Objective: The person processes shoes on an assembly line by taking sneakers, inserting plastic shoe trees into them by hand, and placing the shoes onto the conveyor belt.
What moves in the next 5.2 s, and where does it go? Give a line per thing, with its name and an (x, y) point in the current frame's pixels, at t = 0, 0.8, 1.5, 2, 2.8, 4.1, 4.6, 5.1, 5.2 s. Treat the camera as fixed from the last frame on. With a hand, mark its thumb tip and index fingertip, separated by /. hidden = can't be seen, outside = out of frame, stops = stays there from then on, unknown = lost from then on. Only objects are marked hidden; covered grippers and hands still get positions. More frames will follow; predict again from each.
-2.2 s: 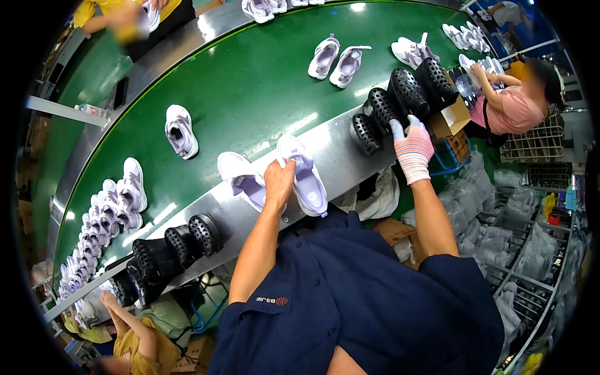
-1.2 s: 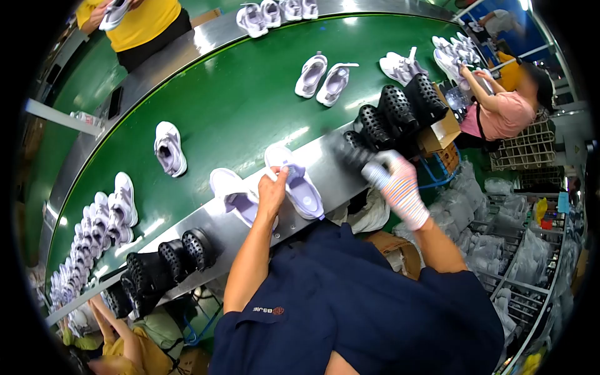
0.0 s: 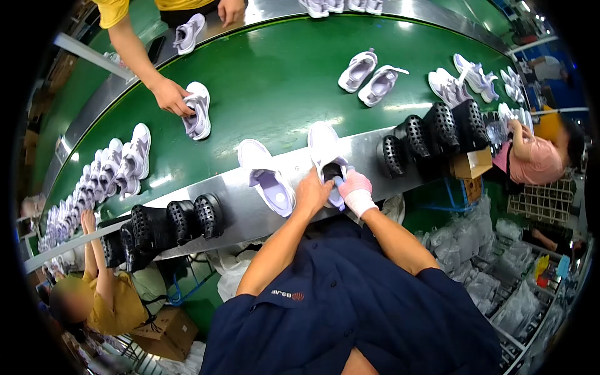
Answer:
white and lavender sneaker: (326, 159) (324, 159) (293, 184) (293, 184) (293, 184) (293, 184) (293, 184) (311, 166) (311, 163)
white and lavender sneaker: (266, 176) (250, 180) (221, 197) (221, 197) (258, 172) (264, 178) (268, 186) (281, 176) (279, 177)
black perforated plastic shoe tree: hidden (125, 248) (114, 261) (250, 227) (290, 210) (274, 191) hidden hidden hidden
left hand: (330, 182)/(315, 171) (297, 214)/(282, 221) (125, 277)/(115, 279) (235, 236)/(220, 217) (260, 176)/(245, 167) (272, 203)/(251, 187) (276, 228)/(264, 209) (310, 224)/(304, 196) (313, 225)/(310, 200)
right hand: (337, 182)/(348, 177) (330, 171)/(343, 168) (309, 205)/(308, 192) (256, 239)/(251, 237) (303, 220)/(318, 215) (280, 192)/(287, 186) (328, 200)/(337, 196) (310, 182)/(323, 183) (308, 178)/(323, 178)

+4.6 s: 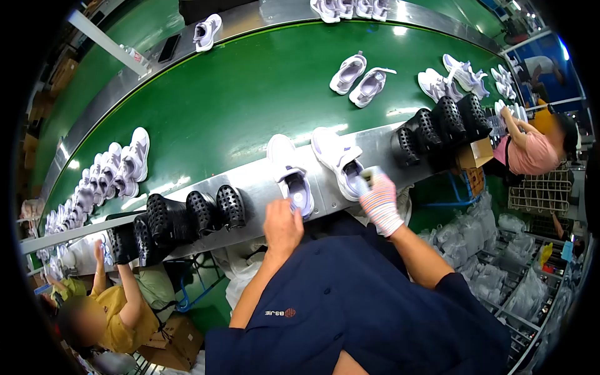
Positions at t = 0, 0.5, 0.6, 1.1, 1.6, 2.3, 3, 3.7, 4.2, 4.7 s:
white and lavender sneaker: (339, 161) (330, 155) (330, 151) (281, 79) (273, 73) stops
white and lavender sneaker: (290, 173) (301, 164) (299, 165) (247, 84) (242, 87) stops
white strap sneaker: (368, 86) (368, 86) (368, 86) (368, 86) (372, 82) (369, 136) (359, 145) (361, 139) stops
white strap sneaker: (348, 73) (348, 73) (348, 73) (348, 73) (351, 68) (334, 143) (338, 146) stops
black perforated plastic shoe tree: (406, 146) (406, 146) (406, 146) (406, 146) (406, 146) (411, 143) (362, 168) (360, 159) stops
left hand: (301, 213)/(288, 194) (333, 210)/(327, 181) (336, 210)/(333, 184) (280, 110)/(275, 96) (350, 102)/(349, 92) (362, 184)/(357, 157) (353, 141)/(349, 131) (363, 164)/(346, 134) (360, 158)/(345, 138) (363, 159)/(352, 151)
right hand: (354, 181)/(361, 177) (330, 169)/(342, 171) (328, 165)/(341, 165) (384, 179)/(385, 178) (419, 177)/(434, 170) (417, 162)/(430, 155) (373, 172)/(380, 178) (367, 165)/(373, 156) (366, 155)/(374, 153) (372, 157)/(373, 154)

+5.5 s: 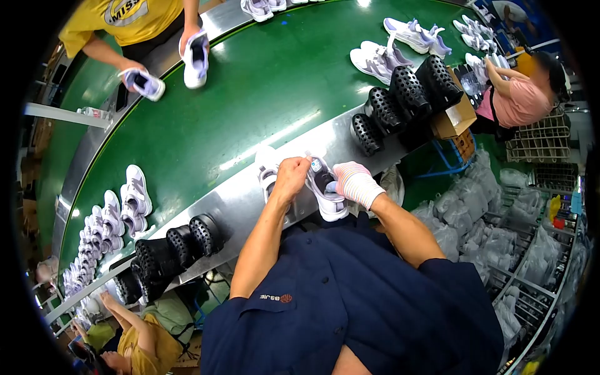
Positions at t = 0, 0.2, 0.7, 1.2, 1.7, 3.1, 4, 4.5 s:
white strap sneaker: (325, 190) (325, 182) (317, 167) (317, 158) (318, 168) (308, 168) stops
white strap sneaker: (268, 172) (268, 172) (268, 172) (268, 172) (268, 172) (277, 170) (291, 163) (300, 159)
left hand: (309, 159)/(306, 175) (313, 159)/(309, 169) (306, 135)/(301, 133) (299, 132)/(299, 133) (311, 120)/(317, 129) (293, 209)/(293, 194) (315, 211)/(319, 185) (373, 66)/(382, 50)
right hand: (332, 188)/(339, 182) (330, 184)/(337, 176) (323, 177)/(327, 169) (334, 173)/(335, 166) (334, 172)/(336, 168) (373, 152)/(386, 139) (336, 202)/(339, 193) (359, 198)/(361, 195)

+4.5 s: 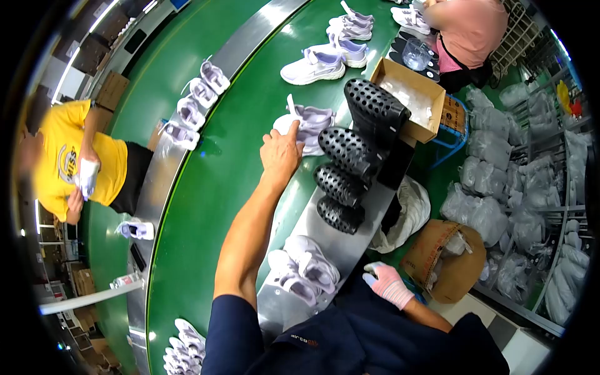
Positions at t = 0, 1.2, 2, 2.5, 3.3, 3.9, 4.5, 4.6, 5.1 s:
white strap sneaker: (313, 262) (313, 262) (303, 248) (276, 177) (291, 119) (287, 128) stops
white strap sneaker: (292, 277) (292, 277) (287, 278) (262, 205) (274, 139) (272, 146) stops
white strap sneaker: (309, 119) (239, 181) (266, 286) (250, 223) (272, 166) (264, 174) stops
white strap sneaker: (302, 139) (227, 204) (254, 298) (241, 242) (254, 184) (248, 191) stops
white strap sneaker: (190, 113) (190, 113) (190, 113) (190, 113) (190, 113) (189, 112) (246, 268) (268, 277) (273, 292)
white strap sneaker: (180, 135) (180, 135) (180, 135) (180, 135) (180, 135) (177, 131) (234, 290) (255, 298) (256, 320)
black perforated plastic shoe tree: (339, 215) (339, 215) (339, 215) (339, 215) (339, 215) (339, 215) (339, 215) (339, 215) (331, 227)
left hand: (300, 147)/(297, 123) (216, 190)/(224, 186) (247, 301)/(250, 297) (231, 242)/(232, 237) (253, 173)/(252, 162) (194, 125)/(186, 122) (260, 293)/(250, 293) (289, 305)/(280, 299) (294, 312)/(280, 301)
right hand: (364, 277)/(366, 269) (346, 281)/(350, 276) (301, 280)/(304, 275) (274, 206)/(277, 200) (272, 133)/(278, 126) (275, 252)/(279, 246) (346, 242)/(357, 216) (348, 236)/(358, 212) (342, 257)/(349, 241)

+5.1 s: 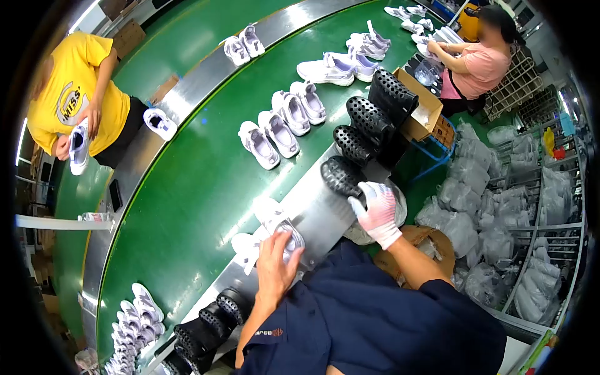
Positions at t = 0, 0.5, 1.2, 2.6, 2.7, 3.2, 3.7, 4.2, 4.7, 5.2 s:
white strap sneaker: (248, 251) (248, 251) (248, 251) (248, 251) (248, 251) (261, 248) (269, 244) (269, 244) (263, 238) (262, 247)
black perforated plastic shoe tree: (343, 176) (310, 251) (308, 251) (298, 225) (300, 226) hidden hidden hidden hidden hidden
black perforated plastic shoe tree: (234, 306) (234, 306) (234, 306) (234, 306) (234, 306) (234, 306) (230, 309) (285, 290) (293, 257) (280, 252)
left hand: (299, 248)/(288, 232) (295, 239)/(275, 224) (279, 237)/(275, 218) (297, 239)/(273, 214) (292, 234)/(268, 215) (282, 260)/(263, 257) (243, 322)/(231, 328) (265, 285)/(254, 275) (266, 251)/(255, 249) (264, 255)/(262, 248)
right hand: (351, 200)/(361, 184) (315, 265)/(325, 257) (315, 251)/(321, 257) (302, 233)/(305, 221) (304, 227)/(304, 219) (296, 231)/(301, 224) (276, 280)/(274, 271) (285, 307)/(279, 294) (303, 267)/(314, 260) (280, 263)/(280, 255)

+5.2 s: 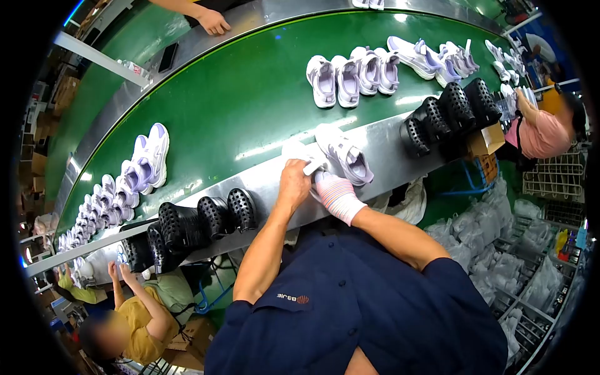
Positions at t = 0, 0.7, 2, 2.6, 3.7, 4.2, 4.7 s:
white strap sneaker: (386, 70) (386, 70) (387, 59) (397, 63) (415, 70) stops
white strap sneaker: (366, 71) (366, 71) (367, 54) (378, 54) (399, 61) stops
white strap sneaker: (344, 154) (330, 156) (341, 74) (363, 67) (383, 69) stops
white strap sneaker: (302, 164) (304, 161) (317, 75) (341, 67) (363, 66) stops
white strap sneaker: (376, 4) (376, 4) (376, 4) hidden (346, 79) (354, 128) (361, 142)
white strap sneaker: (361, 3) (361, 3) (361, 3) hidden (318, 88) (327, 160) (323, 147)
left hand: (308, 168)/(309, 161) (301, 176)/(287, 159) (339, 111)/(341, 84) (369, 85)/(368, 84) (356, 84)/(346, 81) (367, 148)/(353, 143) (374, 177)/(371, 164)
right hand: (318, 185)/(322, 178) (339, 173)/(345, 166) (388, 61)/(386, 61) (389, 76)/(391, 74) (400, 116)/(400, 114) (376, 142)/(379, 126) (427, 155)/(445, 146)

